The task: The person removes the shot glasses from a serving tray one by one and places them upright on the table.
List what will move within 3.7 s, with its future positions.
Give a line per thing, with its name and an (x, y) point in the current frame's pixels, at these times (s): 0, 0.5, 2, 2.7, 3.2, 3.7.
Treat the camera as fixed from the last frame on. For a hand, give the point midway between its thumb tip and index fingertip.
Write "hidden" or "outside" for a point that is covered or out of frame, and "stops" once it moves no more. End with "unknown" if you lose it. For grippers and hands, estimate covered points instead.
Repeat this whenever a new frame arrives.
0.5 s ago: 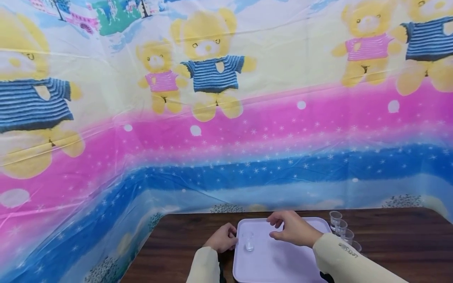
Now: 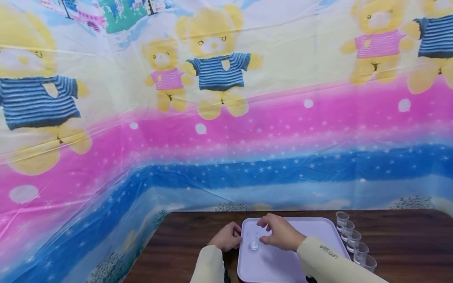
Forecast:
clear plastic shot glass: (253, 241) (253, 240) (287, 246) (315, 256) (338, 265) (366, 275)
right hand: (252, 229) (246, 231) (276, 235) (302, 244) (324, 251) (351, 262)

